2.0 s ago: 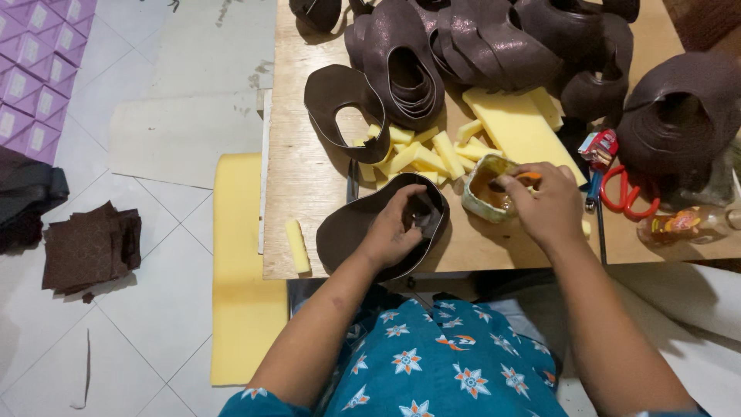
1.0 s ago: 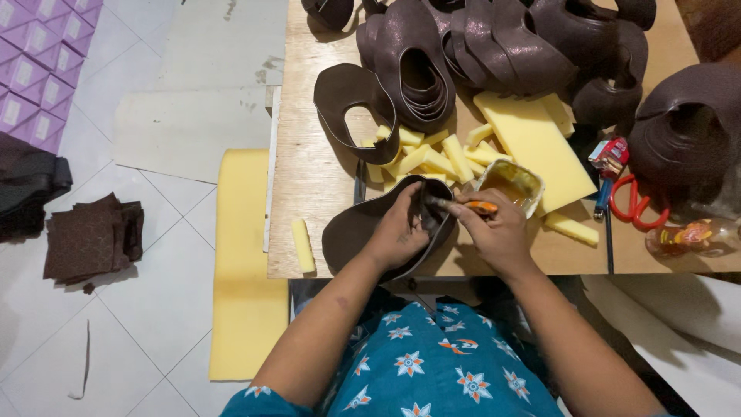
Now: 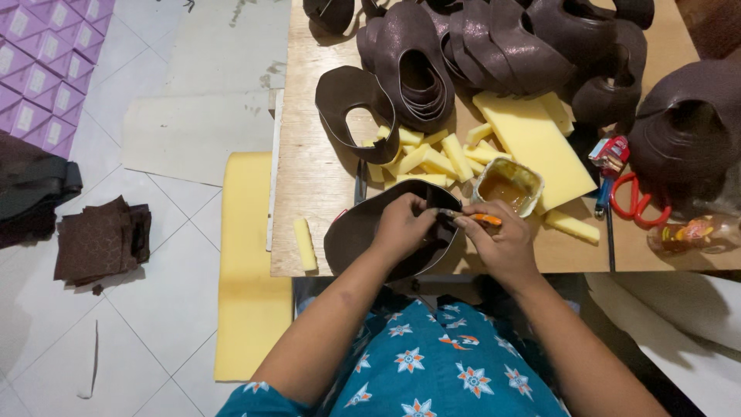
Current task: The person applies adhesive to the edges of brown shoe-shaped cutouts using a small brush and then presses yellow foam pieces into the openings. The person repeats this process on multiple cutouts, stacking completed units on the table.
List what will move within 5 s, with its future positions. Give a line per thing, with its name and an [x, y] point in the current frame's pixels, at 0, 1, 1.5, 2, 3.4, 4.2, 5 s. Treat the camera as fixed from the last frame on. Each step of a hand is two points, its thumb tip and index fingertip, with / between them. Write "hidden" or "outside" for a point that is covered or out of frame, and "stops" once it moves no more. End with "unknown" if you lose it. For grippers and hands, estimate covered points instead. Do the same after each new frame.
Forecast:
brown leather shoe upper: [390, 231] [397, 237] [402, 238] [404, 241] [403, 241] [402, 242] [379, 218]
orange-handled glue brush: [469, 217] [470, 220] [475, 226] [478, 217] [467, 226] [471, 235] [475, 213]
left hand: [433, 212]/[423, 210] [433, 203]/[437, 205] [421, 197]/[423, 189] [423, 204]/[431, 201] [421, 211]/[426, 211] [418, 208]/[419, 208] [409, 227]/[411, 217]
right hand: [461, 222]/[467, 212] [460, 227]/[464, 216] [466, 228]/[474, 219] [472, 222]/[475, 215] [457, 233]/[464, 222] [465, 245]/[469, 232] [469, 206]/[474, 213]

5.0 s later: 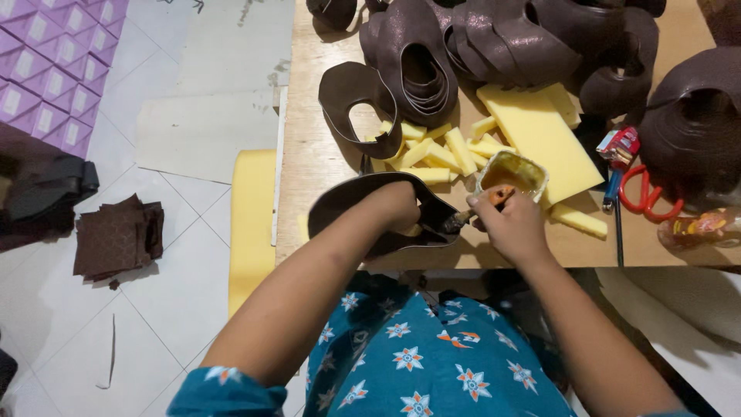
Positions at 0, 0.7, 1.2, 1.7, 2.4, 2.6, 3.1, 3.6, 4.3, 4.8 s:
brown leather shoe upper: [383, 213] [385, 208] [385, 196] [388, 208] [390, 223] [389, 225] [396, 219] [391, 222] [395, 225] [395, 206]
orange-handled glue brush: [479, 207] [537, 179] [542, 184] [461, 219] [471, 225] [468, 230] [479, 217] [475, 231] [478, 236] [524, 178]
left hand: [412, 222]/[416, 212] [423, 209]/[426, 199] [427, 208]/[426, 204] [422, 229]/[422, 221] [433, 228]/[436, 221] [433, 230]/[440, 224] [427, 229]/[431, 219] [411, 253]/[422, 246] [418, 237]/[450, 197] [419, 224]/[449, 180]
right hand: [473, 200]/[479, 208] [527, 183]/[532, 177] [535, 185]/[538, 179] [456, 225]/[461, 216] [461, 231]/[467, 223] [461, 240]/[464, 237] [473, 223]/[478, 212] [467, 236]/[470, 233] [474, 241]/[476, 235] [515, 181]/[526, 174]

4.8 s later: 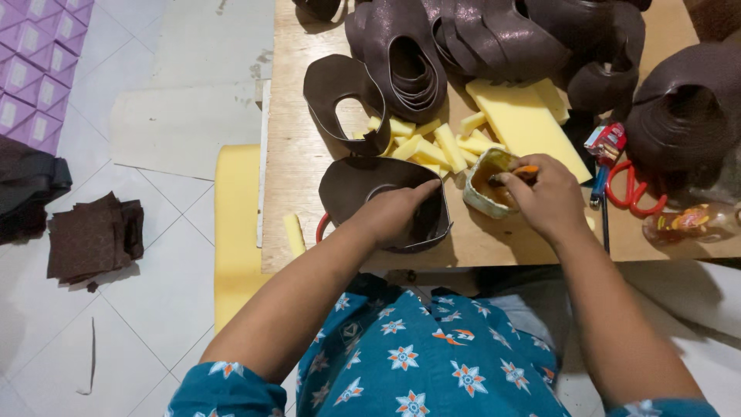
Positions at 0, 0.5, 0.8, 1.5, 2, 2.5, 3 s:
brown leather shoe upper: [384, 204] [392, 201] [381, 198] [376, 211] [380, 218] stops
orange-handled glue brush: [513, 175] [480, 205] [477, 216] [452, 236] [458, 233] [465, 237] [475, 249]
left hand: [409, 222]/[438, 177] [420, 219]/[446, 183] [425, 217]/[431, 197] [411, 227]/[421, 204] [412, 221]/[422, 192] [418, 228]/[428, 207] [445, 204]/[445, 191]
right hand: [504, 178]/[515, 170] [476, 216]/[479, 204] [468, 225]/[470, 214] [448, 248]/[450, 238] [454, 241]/[456, 232] [462, 249]/[462, 237] [468, 256]/[465, 241]

